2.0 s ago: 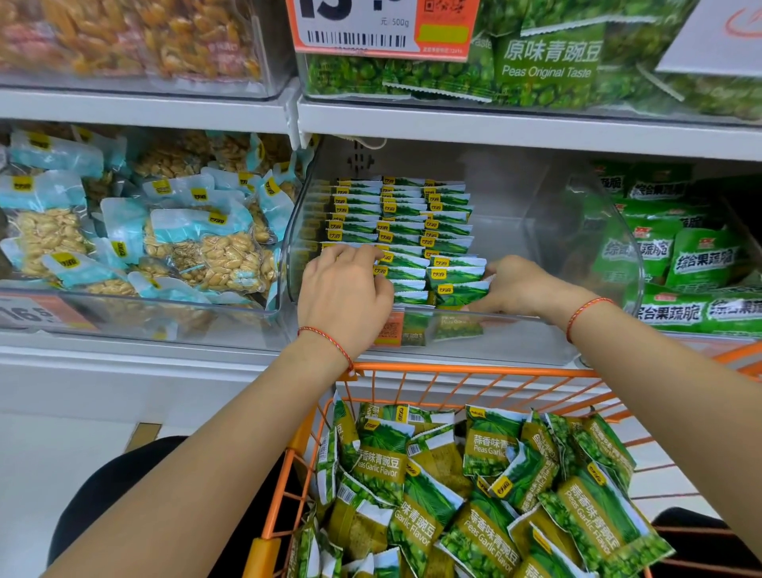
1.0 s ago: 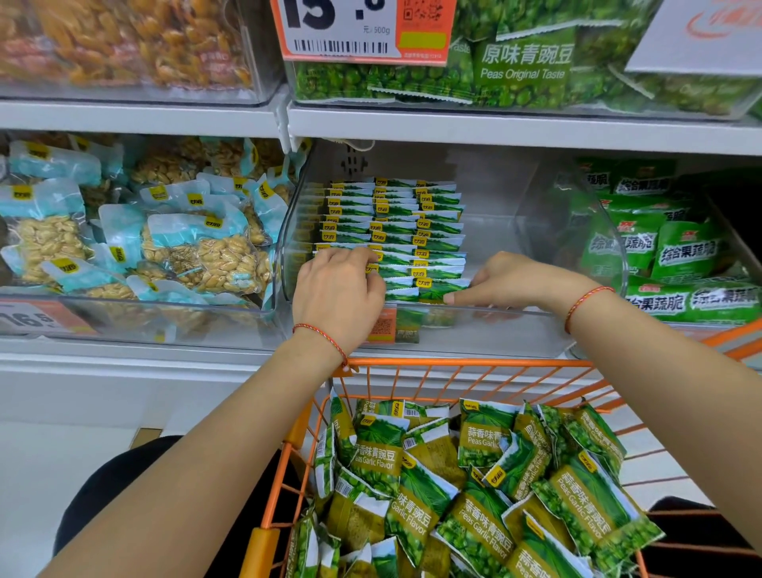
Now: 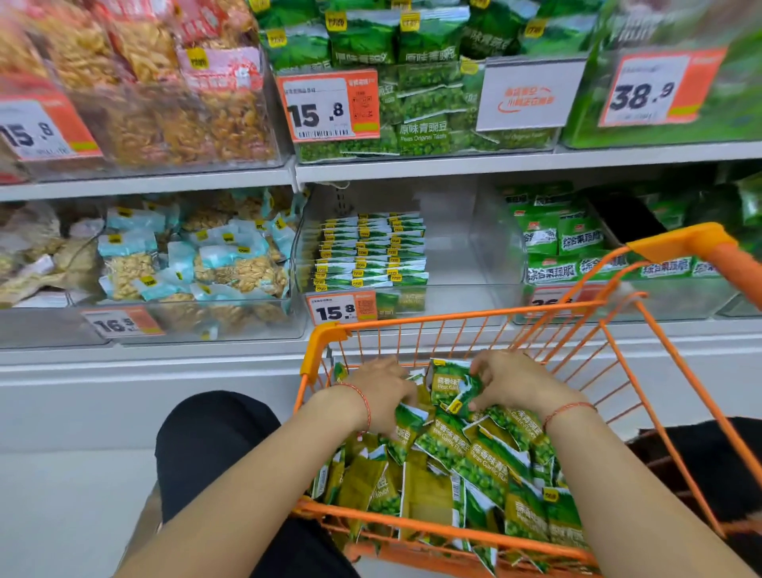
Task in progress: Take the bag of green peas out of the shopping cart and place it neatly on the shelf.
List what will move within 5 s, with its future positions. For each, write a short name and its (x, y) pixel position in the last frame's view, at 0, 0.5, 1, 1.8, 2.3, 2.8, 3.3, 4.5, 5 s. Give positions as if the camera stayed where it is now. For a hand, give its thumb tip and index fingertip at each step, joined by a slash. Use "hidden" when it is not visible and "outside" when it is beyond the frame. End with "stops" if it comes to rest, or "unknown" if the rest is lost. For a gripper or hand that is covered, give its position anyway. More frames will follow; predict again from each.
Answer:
green pea snack packets: (452, 385) (452, 368) (440, 354) (450, 325) (454, 327) (454, 341) (442, 344) (426, 280) (425, 275)
green garlic pea packet: (406, 427) (405, 399) (420, 363) hidden hidden hidden hidden hidden hidden
green garlic pea packet: (373, 402) (373, 402) (373, 402) (373, 402) (375, 400) (405, 365) (442, 343) hidden hidden
left hand: (399, 431)/(413, 395) (412, 390)/(405, 384) (422, 336)/(424, 336) (441, 339)/(443, 331) (367, 369)/(390, 355) (409, 344)/(408, 338) (445, 319)/(439, 314) (368, 254)/(375, 258) (368, 255)/(377, 257)
right hand: (466, 409)/(468, 371) (452, 374)/(452, 355) (450, 325)/(449, 323) (437, 333)/(444, 319) (432, 326)/(449, 307) (441, 341)/(450, 315) (431, 342)/(438, 333) (420, 268)/(428, 265) (425, 260)/(421, 269)

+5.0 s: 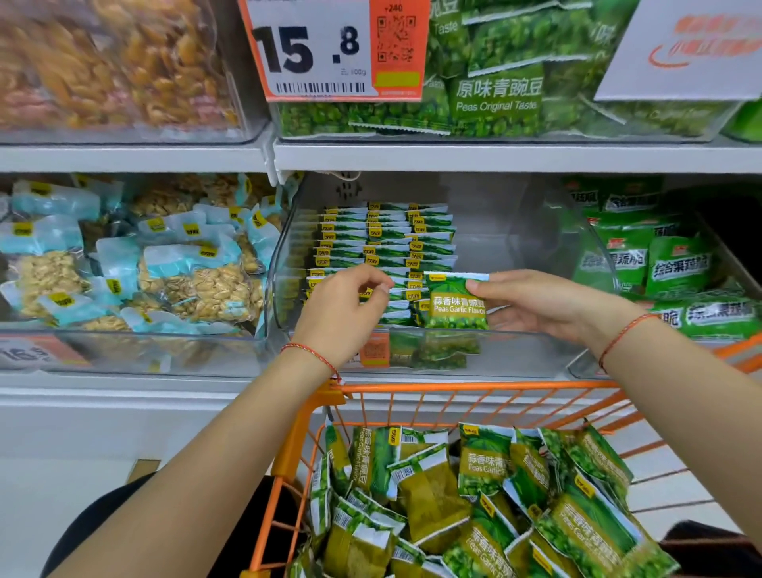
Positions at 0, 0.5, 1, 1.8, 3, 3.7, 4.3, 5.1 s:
green pea snack packets: (456, 300) (464, 309) (499, 289) (490, 295) (460, 276) (483, 237) (469, 224) (465, 220)
left hand: (383, 278)/(394, 279) (400, 271)/(414, 275) (422, 300)/(429, 308) (436, 301)/(432, 304) (375, 269)/(383, 266) (381, 275)/(384, 275) (388, 277)/(390, 280) (386, 282)/(407, 281)
right hand: (462, 288)/(454, 298) (457, 291)/(452, 299) (494, 276)/(481, 292) (486, 276)/(475, 305) (468, 272)/(451, 281) (495, 215)/(494, 221) (474, 222)/(473, 228) (479, 222)/(470, 236)

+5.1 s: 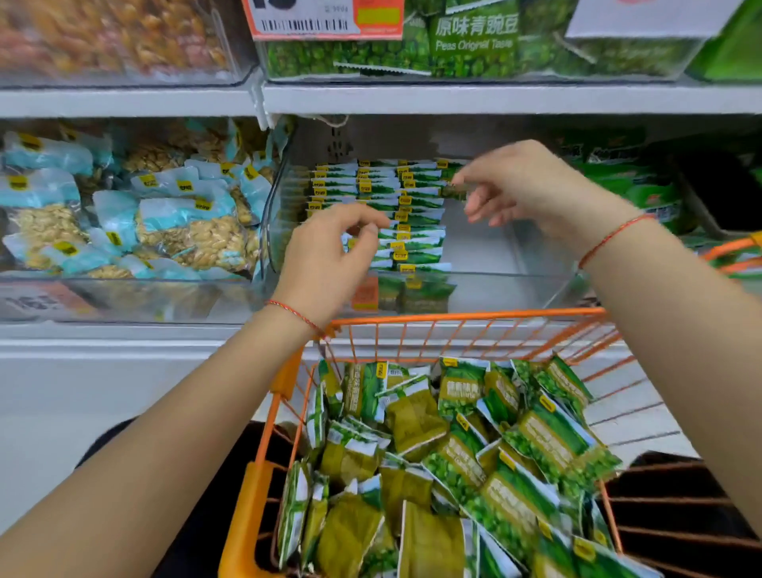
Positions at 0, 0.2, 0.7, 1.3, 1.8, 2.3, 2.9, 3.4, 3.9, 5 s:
green pea snack packets: (554, 439) (554, 439) (540, 445) (573, 385) (516, 394) (506, 393) (499, 381) (475, 247) (479, 194) (459, 196)
green garlic pea packet: (506, 501) (506, 501) (506, 501) (505, 507) (492, 414) (490, 396) (488, 375) hidden hidden hidden
left hand: (373, 223)/(392, 224) (414, 348)/(418, 355) (502, 453)/(449, 464) (522, 497)/(487, 483) (509, 414)/(478, 389) (486, 393)/(487, 377) (474, 354)/(488, 360) (455, 222)/(465, 245) (387, 230)/(368, 222) (390, 239)/(377, 232)
right hand: (461, 168)/(452, 181) (462, 275)/(475, 306) (547, 453)/(592, 455) (586, 380)/(601, 371) (571, 362)/(571, 337) (546, 364)/(543, 343) (528, 369)/(515, 348) (453, 256)/(466, 243) (467, 189)/(509, 188) (460, 198)/(469, 185)

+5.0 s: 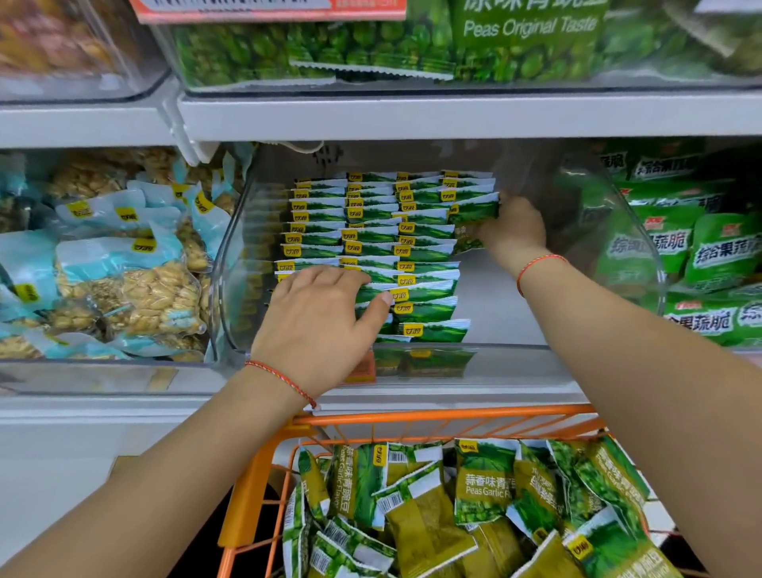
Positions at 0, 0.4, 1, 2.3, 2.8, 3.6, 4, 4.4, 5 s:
green pea snack packets: hidden hidden hidden hidden outside outside (588, 528) (647, 511) (581, 556)
green garlic pea packet: hidden hidden hidden hidden outside outside outside outside (483, 531)
left hand: (389, 295)/(372, 273) (382, 299)/(373, 270) (382, 288)/(373, 268) outside (437, 572)/outside (424, 572)/outside (457, 559)/(490, 514) outside (467, 539)/(422, 455)
right hand: (474, 219)/(484, 202) (472, 234)/(480, 220) (466, 234)/(481, 229) outside (520, 565)/(521, 562) (579, 531)/(533, 521) (583, 549)/(573, 495) (657, 514)/(670, 477) (551, 561)/(572, 477)

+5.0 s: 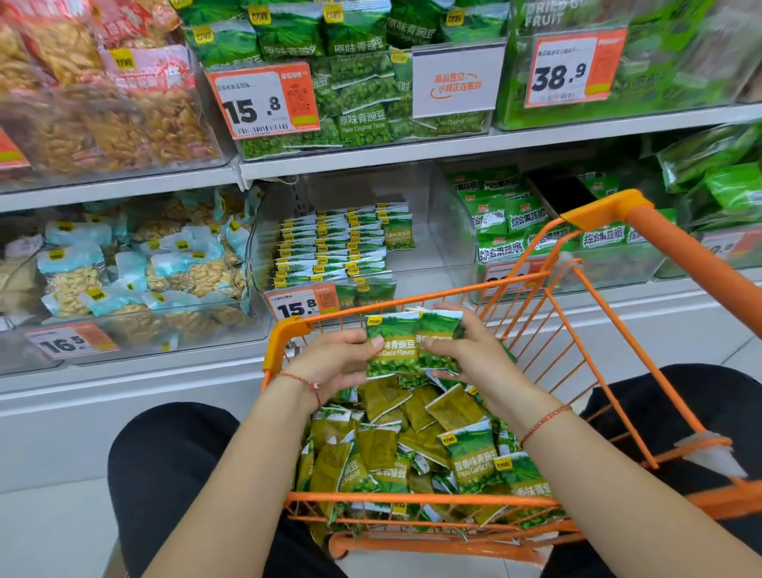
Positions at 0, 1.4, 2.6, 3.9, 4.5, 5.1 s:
green pea snack packets: (436, 340) (411, 347) (410, 233) (407, 243) (398, 240) (399, 245)
left hand: (382, 341)/(367, 334) (396, 338)/(394, 318) (341, 245)/(329, 252) (340, 253)/(337, 257) (340, 253)/(338, 255) (336, 245)/(338, 237)
right hand: (420, 340)/(428, 306) (427, 329)/(422, 318) (403, 234)/(417, 225) (400, 256)/(417, 242) (388, 254)/(396, 235) (391, 209)/(405, 222)

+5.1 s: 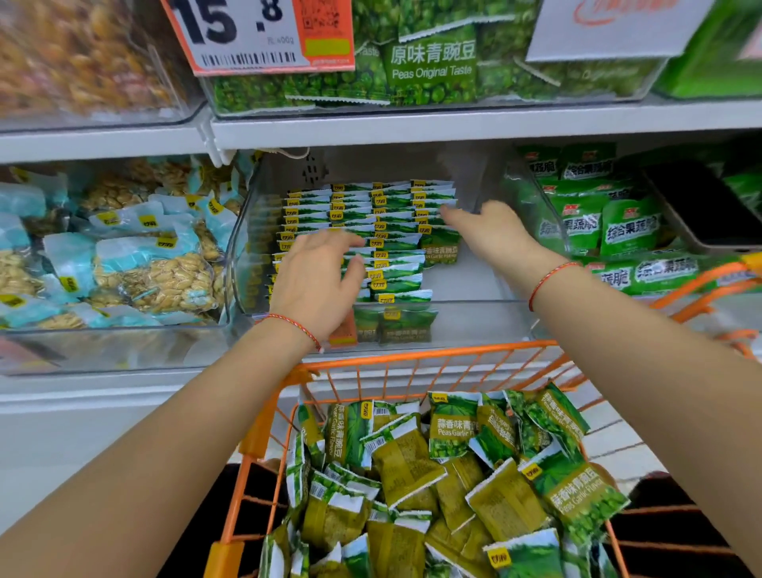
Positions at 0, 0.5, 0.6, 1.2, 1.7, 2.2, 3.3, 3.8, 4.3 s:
green garlic pea packet: (524, 560) (524, 560) (524, 560) (514, 577) (500, 441) (504, 421) (506, 420) (500, 417) (493, 435)
green garlic pea packet: hidden hidden hidden (388, 517) (427, 446) (455, 433) (513, 447) (511, 440) (506, 465)
green garlic pea packet: hidden hidden hidden outside outside outside outside (423, 486) (513, 520)
left hand: (358, 252)/(362, 236) (345, 552)/(348, 576) (332, 531)/(362, 566) (388, 473)/(382, 478) (393, 473)/(392, 477) (442, 435)/(436, 406) outside/(383, 564) (425, 434)/(427, 405) (494, 453)/(509, 421)
right hand: (441, 201)/(457, 220) (498, 506)/(521, 498) outside/(557, 540) outside/(532, 573) (522, 442)/(534, 458) (530, 424)/(536, 440) (503, 501)/(535, 399) (503, 480)/(529, 392) (527, 461)/(488, 403)

